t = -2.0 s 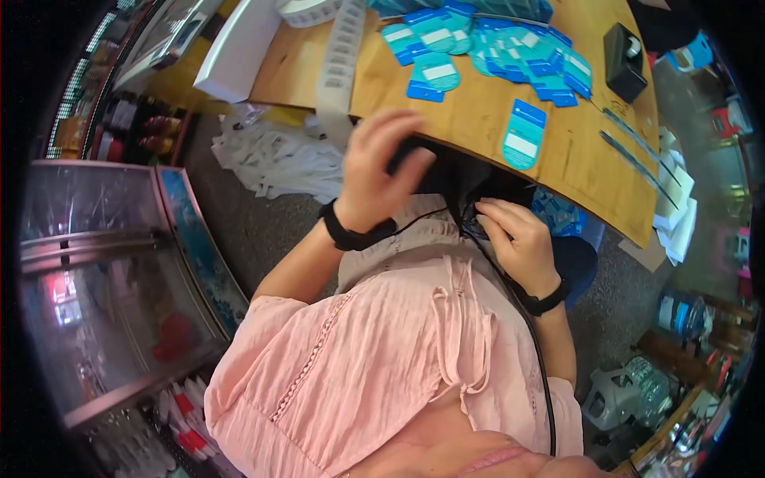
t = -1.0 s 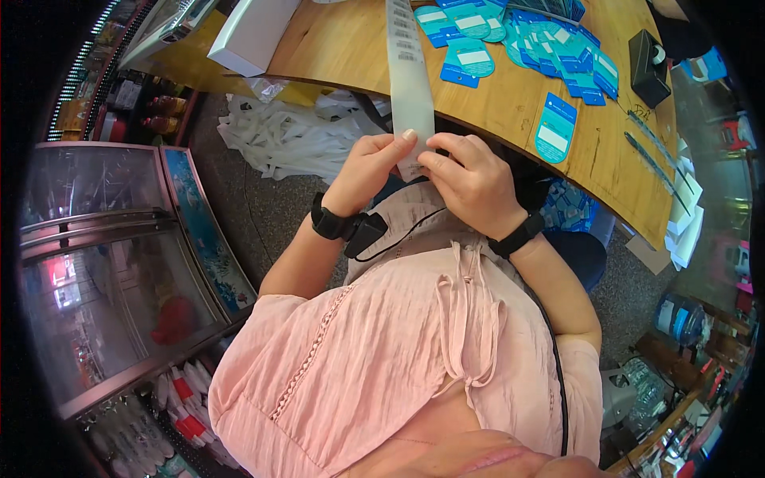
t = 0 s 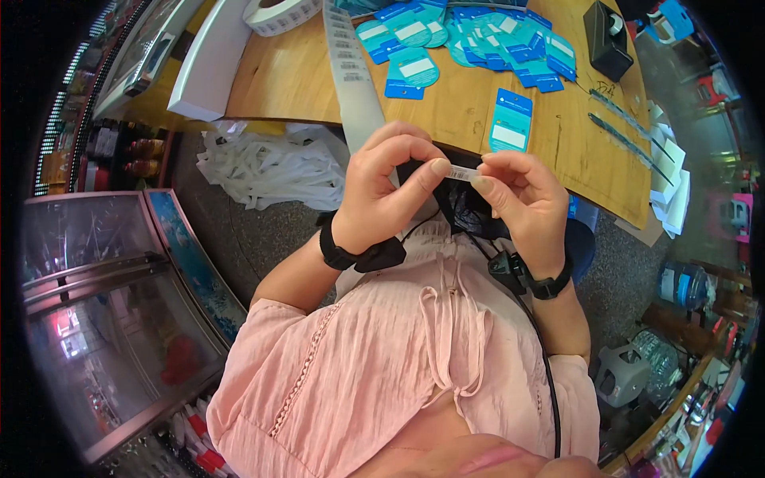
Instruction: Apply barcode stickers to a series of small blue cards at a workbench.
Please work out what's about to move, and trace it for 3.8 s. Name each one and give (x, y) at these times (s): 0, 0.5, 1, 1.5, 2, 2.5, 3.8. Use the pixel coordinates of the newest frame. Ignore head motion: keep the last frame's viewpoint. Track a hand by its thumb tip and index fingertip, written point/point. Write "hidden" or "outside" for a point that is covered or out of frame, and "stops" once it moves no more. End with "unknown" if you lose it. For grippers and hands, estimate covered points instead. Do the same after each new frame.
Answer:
blue and teal card: (510, 123) (510, 123) (514, 126) (516, 129) (517, 130) (516, 130) (520, 197)
white barcode sticker: (463, 174) (542, 154) (538, 144) (521, 147) (520, 146) (519, 145) (527, 207)
left hand: (442, 169)/(436, 165) (474, 172)/(492, 140) (483, 179)/(504, 155) (482, 178)/(504, 157) (483, 178)/(503, 157) (483, 178)/(504, 157) (474, 175)/(499, 133)
right hand: (475, 182)/(483, 158) (559, 159)/(557, 154) (555, 137)/(550, 141) (533, 138)/(534, 142) (530, 138)/(531, 142) (529, 136)/(531, 141) (539, 213)/(540, 200)

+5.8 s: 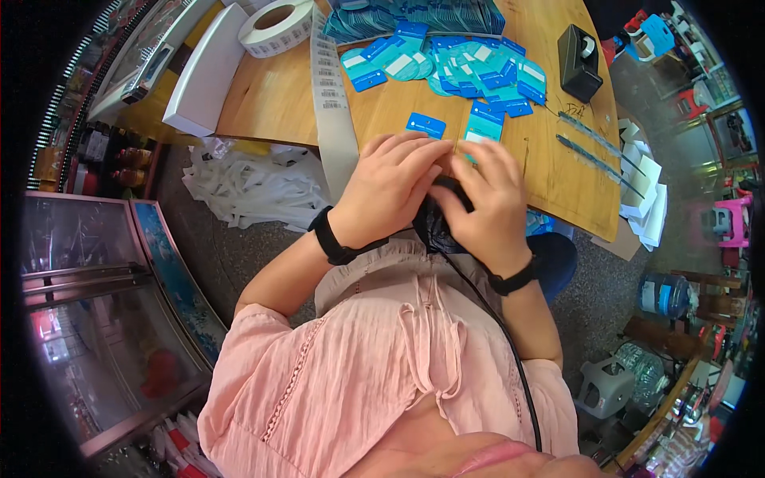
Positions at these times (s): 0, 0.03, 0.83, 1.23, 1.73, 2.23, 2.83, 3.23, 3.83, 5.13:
barcode sticker backing strip: (331, 105) (331, 105) (331, 105) (331, 105) (345, 130) (344, 133) (329, 107) stops
blue and teal card: (424, 128) (422, 127) (444, 130) stops
white barcode sticker: hidden hidden hidden (349, 214) (363, 219) (361, 220) (414, 201) (438, 183) (513, 159) (486, 158)
left hand: (432, 169)/(447, 147) (431, 169)/(445, 146) (447, 181)/(443, 144) (344, 152)/(331, 123) (354, 187)/(360, 188) (355, 186)/(358, 180) (368, 190)/(363, 181) (424, 182)/(417, 177) (447, 198)/(468, 168) (454, 194)/(476, 175)
right hand: (451, 182)/(452, 154) (457, 182)/(459, 153) (477, 193)/(481, 167) (488, 191)/(489, 166) (378, 219)/(368, 204) (376, 219)/(369, 212) (423, 204)/(425, 195) (471, 180)/(465, 162) (530, 163)/(526, 162) (499, 158)/(501, 163)

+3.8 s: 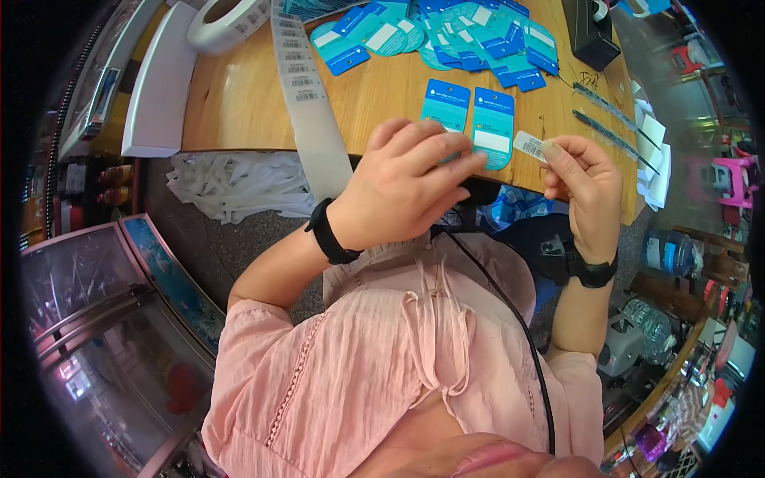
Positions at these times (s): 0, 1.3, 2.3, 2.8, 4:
white barcode sticker: (531, 146) (498, 142) (494, 138) (498, 139) hidden
left hand: (456, 192)/(479, 158) (463, 184)/(487, 163) (457, 183)/(479, 162) (456, 181)/(483, 161) (432, 183)/(445, 136)
right hand: (548, 147)/(541, 144) (511, 140)/(512, 144) (507, 137)/(509, 141) (530, 143)/(543, 114) (493, 229)/(496, 205)

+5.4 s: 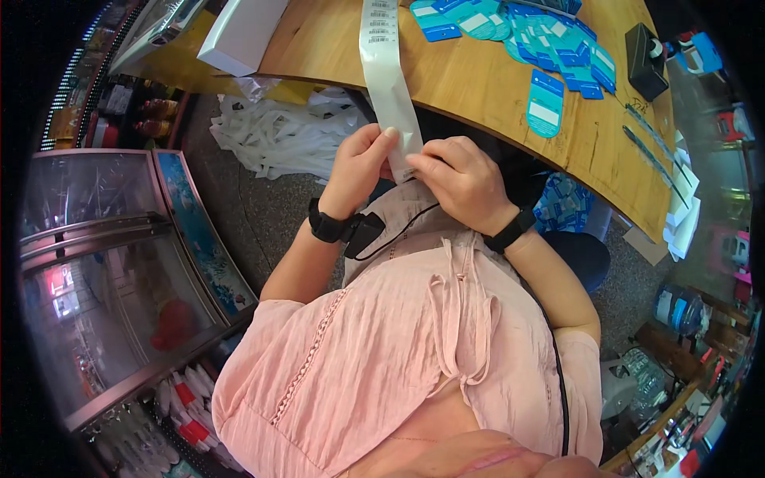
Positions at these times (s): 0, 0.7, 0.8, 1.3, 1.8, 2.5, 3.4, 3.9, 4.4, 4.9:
barcode sticker backing strip: (385, 81) (407, 81) (411, 81) (381, 53) stops
blue and teal card: (545, 103) (545, 103) (545, 103) (545, 103) (545, 103) (548, 109) (548, 108) (546, 109) (535, 182) hidden
white barcode sticker: (406, 174) (409, 169) (424, 168) (472, 174) (521, 150) (550, 128) (547, 128) (547, 123) (531, 198) hidden
left hand: (391, 130)/(402, 139) (400, 119)/(399, 122) (404, 123)/(402, 125) (453, 167)/(453, 161) (504, 147)/(500, 139) (512, 161)/(535, 134) (513, 156)/(530, 136) (510, 157)/(533, 134) (494, 154)/(530, 117) (436, 114)/(451, 88)
right hand: (426, 175)/(419, 166) (429, 175)/(426, 160) (433, 176)/(429, 166) (483, 179)/(483, 170) (532, 161)/(534, 147) (566, 124)/(564, 129) (561, 123)/(560, 129) (568, 138)/(582, 117) (547, 207)/(549, 193) (583, 220)/(589, 207)

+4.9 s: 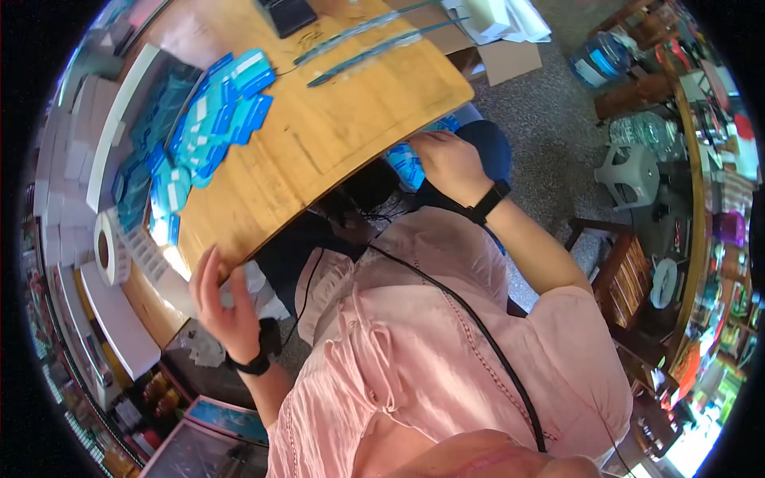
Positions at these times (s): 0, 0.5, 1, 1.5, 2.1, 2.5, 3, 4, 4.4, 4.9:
barcode sticker backing strip: (153, 261) (153, 261) (153, 261) (189, 277) (203, 293) (202, 293) (151, 296) stops
blue and teal card: (164, 227) (164, 227) (164, 227) (164, 227) (164, 227) (164, 227) (164, 227) (165, 223) (199, 227) (210, 224)
white barcode sticker: hidden hidden hidden hidden (283, 326) (277, 329) (262, 308) (276, 147) (285, 139) (285, 141)
left hand: (232, 269)/(215, 250) (220, 318)/(207, 314) (222, 316)/(212, 311) (234, 304)/(239, 297) (243, 305)/(262, 300) (250, 300)/(269, 301) (230, 330)/(218, 327) (207, 237)/(175, 226) (200, 250)/(191, 228) (204, 258)/(199, 232)
right hand: (416, 152)/(407, 139) (329, 257)/(310, 246) (279, 310)/(265, 308) (277, 305)/(264, 305) (282, 314)/(266, 315) (286, 316)/(274, 318) (273, 299)/(267, 297) (294, 149)/(291, 140) (302, 139)/(301, 131) (300, 137)/(299, 131)

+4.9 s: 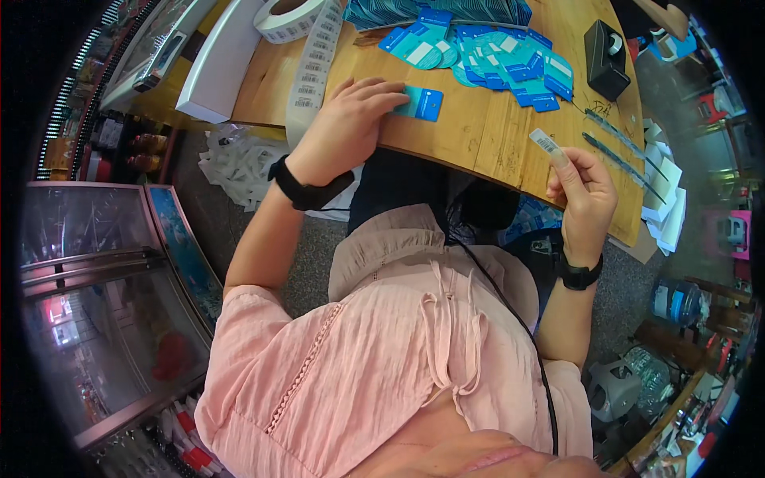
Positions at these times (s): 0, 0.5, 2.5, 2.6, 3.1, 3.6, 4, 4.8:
blue and teal card: (414, 103) (469, 125) (491, 122) (491, 121) (491, 120) (488, 234) hidden hidden
white barcode sticker: (545, 142) (539, 144) (494, 138) (494, 137) (493, 133) (495, 242) hidden hidden
left hand: (382, 115)/(408, 98) (444, 138)/(457, 125) (466, 183)/(484, 153) (466, 183)/(483, 153) (463, 180)/(480, 151) (438, 127)/(439, 77) (433, 129)/(432, 81) (460, 130)/(461, 82)
right hand: (559, 156)/(557, 149) (551, 151)/(549, 148) (506, 133)/(506, 134) (504, 133)/(505, 134) (514, 146)/(524, 108) (510, 240)/(496, 228) (562, 224)/(564, 219) (478, 189)/(488, 151)

